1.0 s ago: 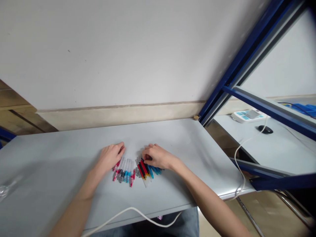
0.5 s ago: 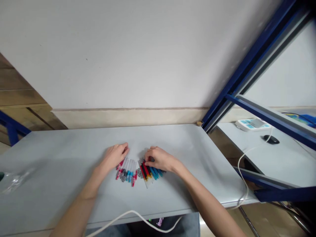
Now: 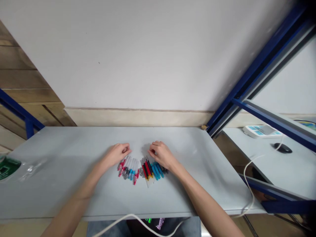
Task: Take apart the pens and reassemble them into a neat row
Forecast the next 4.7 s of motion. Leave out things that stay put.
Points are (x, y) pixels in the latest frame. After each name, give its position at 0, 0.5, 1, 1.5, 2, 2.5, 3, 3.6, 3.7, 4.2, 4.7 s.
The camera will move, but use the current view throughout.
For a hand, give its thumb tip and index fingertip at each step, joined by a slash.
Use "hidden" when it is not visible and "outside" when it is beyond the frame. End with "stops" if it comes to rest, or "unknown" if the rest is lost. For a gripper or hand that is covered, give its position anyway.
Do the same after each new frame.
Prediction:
clear pen barrel with pink clip: (121, 165) (121, 165) (121, 165) (121, 165) (121, 165) hidden hidden (132, 149) stops
black ink refill: hidden hidden hidden hidden hidden hidden (151, 152) (149, 148) (149, 148) (146, 143) (139, 148)
left hand: (131, 151)/(127, 154) (126, 142)/(125, 145) (123, 150)/(122, 151) (120, 151)/(123, 152) (124, 156)/(117, 158) (128, 147)/(124, 151) (133, 145)/(133, 147) (137, 150)/(136, 150) (137, 150)/(136, 150) (138, 149)/(138, 150) (138, 149)/(140, 149)
right hand: (148, 151)/(152, 155) (150, 150)/(154, 154) (151, 148)/(153, 152) (147, 158)/(151, 159) (148, 153)/(149, 155) (147, 153)/(150, 157) (153, 145)/(154, 152) (152, 140)/(153, 143) (152, 140)/(153, 143) (153, 138)/(153, 141) (145, 148)/(144, 149)

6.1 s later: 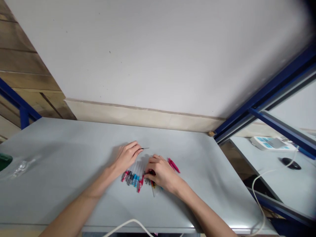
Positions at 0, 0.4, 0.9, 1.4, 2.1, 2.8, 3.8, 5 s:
clear pen barrel with pink clip: (133, 151) (133, 150) (130, 150) (132, 150) (129, 156) (126, 154) (128, 155) (130, 154)
pink pen grip section: (172, 165) (172, 165) (172, 165) (172, 165) (172, 165) (161, 151) (157, 148) (154, 152)
left hand: (142, 149)/(141, 152) (141, 149)/(140, 153) (140, 150)/(146, 151) (141, 152)/(146, 153) (147, 155)/(148, 156) (144, 154)/(146, 156) (145, 154)/(147, 155) (145, 154)/(148, 155)
right hand: (145, 177)/(147, 176) (148, 164)/(148, 166) (156, 152)/(154, 153) (154, 153)/(152, 154) (163, 151)/(161, 152) (160, 146)/(162, 150) (159, 147)/(157, 148) (156, 149)/(155, 151)

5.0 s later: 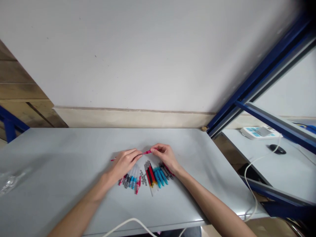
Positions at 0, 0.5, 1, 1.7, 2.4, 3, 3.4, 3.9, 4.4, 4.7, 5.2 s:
clear pen barrel with pink clip: (125, 157) (125, 157) (126, 156) (131, 156) (141, 152) (139, 152) stops
pink pen grip section: (148, 152) (149, 151) (149, 152) (148, 155) (158, 151) (150, 151) (150, 152) (152, 150) (153, 149) (153, 149) (151, 152)
left hand: (140, 155)/(144, 156) (140, 154)/(143, 155) (140, 154)/(141, 156) (143, 156)/(148, 148) (147, 159)/(156, 146) (137, 151)/(141, 152) (140, 153)/(140, 154) (141, 153)/(140, 156) (140, 152)/(141, 153) (141, 154)/(142, 152) (139, 152)/(140, 151)
right hand: (151, 149)/(150, 152) (151, 149)/(150, 150) (151, 149)/(150, 151) (148, 156)/(147, 156) (152, 148)/(152, 157) (151, 147)/(152, 156) (150, 149)/(152, 158) (153, 146)/(156, 156) (156, 145)/(156, 153) (156, 146)/(155, 151) (154, 148)/(156, 157)

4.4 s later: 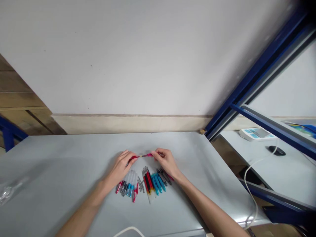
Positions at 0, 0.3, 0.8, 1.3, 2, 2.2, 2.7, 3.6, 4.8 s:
clear pen barrel with pink clip: (137, 157) (137, 158) (136, 157) (137, 158) (141, 152) (143, 150) stops
black ink refill: (144, 155) (144, 156) (143, 157) (144, 157) (149, 151) (150, 149) stops
pink pen grip section: (150, 155) (150, 154) (149, 158) (151, 157) (156, 150) (158, 149) stops
clear pen barrel with pink clip: (119, 186) (119, 186) (119, 186) (119, 186) (119, 186) (119, 186) (119, 186) (129, 161) (133, 158)
left hand: (137, 158)/(138, 159) (138, 161)/(139, 159) (136, 159)/(138, 158) (137, 159)/(139, 157) (134, 156)/(138, 154) (130, 155)/(132, 154) (125, 172)/(120, 171) (133, 160)/(134, 161) (135, 160)/(139, 159)
right hand: (152, 151)/(153, 159) (153, 151)/(152, 157) (151, 154)/(153, 163) (152, 152)/(155, 162) (156, 150)/(156, 151) (159, 149)/(158, 147) (150, 170)/(152, 171) (150, 162)/(151, 167) (155, 147)/(154, 151)

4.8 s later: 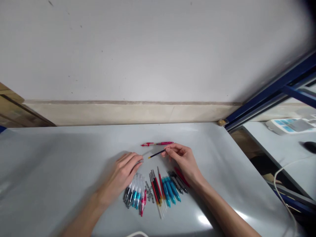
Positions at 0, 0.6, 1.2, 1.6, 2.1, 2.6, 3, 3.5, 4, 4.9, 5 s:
clear pen barrel with pink clip: (138, 162) (142, 178) (125, 170) (125, 171) (125, 173) (127, 174) (128, 172) (128, 172) (127, 175) (124, 178) (124, 180)
black ink refill: (156, 155) (149, 169) (138, 159) (138, 161) (137, 163) (138, 164) (140, 163) (140, 163) (140, 164) hidden hidden
small metal spring: hidden hidden hidden hidden (154, 166) (151, 164) (148, 161) (150, 163) (149, 163) hidden hidden
left hand: (140, 163)/(145, 161) (149, 172)/(151, 168) (138, 162)/(142, 157) (138, 163)/(143, 161) (139, 163)/(143, 162) (139, 163)/(143, 163) (140, 164)/(143, 164) (141, 164)/(144, 164) (141, 165)/(145, 165) (150, 173)/(147, 173) (150, 174)/(146, 174)
right hand: (167, 147)/(165, 150) (153, 167)/(155, 175) (150, 187)/(148, 189) (150, 187)/(150, 191) (159, 165)/(157, 168) (154, 164)/(151, 158) (153, 163)/(147, 165) (155, 163)/(153, 165) (155, 163)/(152, 166) (150, 172)/(147, 173) (154, 165)/(151, 166)

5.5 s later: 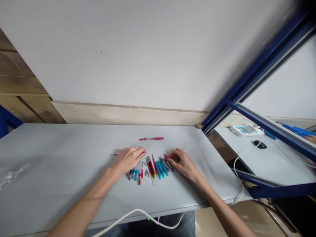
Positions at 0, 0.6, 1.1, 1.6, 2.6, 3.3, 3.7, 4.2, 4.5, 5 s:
clear pen barrel with pink clip: (126, 154) (125, 153) (127, 152) (134, 153) (143, 146) (143, 147) (143, 149) (143, 147) (147, 141) (146, 140)
black ink refill: hidden hidden hidden hidden (150, 146) (149, 146) (150, 148) (150, 147) (155, 141) (153, 141)
pink pen grip section: (168, 158) (153, 144) (149, 149) (150, 152) (157, 146) (155, 146) (157, 148) (156, 146) (161, 140) (160, 141)
left hand: (144, 153)/(146, 155) (142, 150)/(143, 153) (142, 151)/(143, 153) (145, 154)/(152, 145) (142, 146)/(144, 147) (145, 149)/(146, 148) (146, 149)/(146, 149) (145, 149)/(146, 149) (142, 145)/(147, 137) (133, 152)/(133, 153)
right hand: (169, 158)/(172, 160) (156, 142)/(153, 142) (153, 147)/(152, 148) (149, 154)/(148, 154) (159, 140)/(162, 152) (158, 142)/(158, 148) (158, 142)/(162, 153) (159, 143)/(162, 151) (164, 138)/(163, 142) (162, 142)/(161, 142)

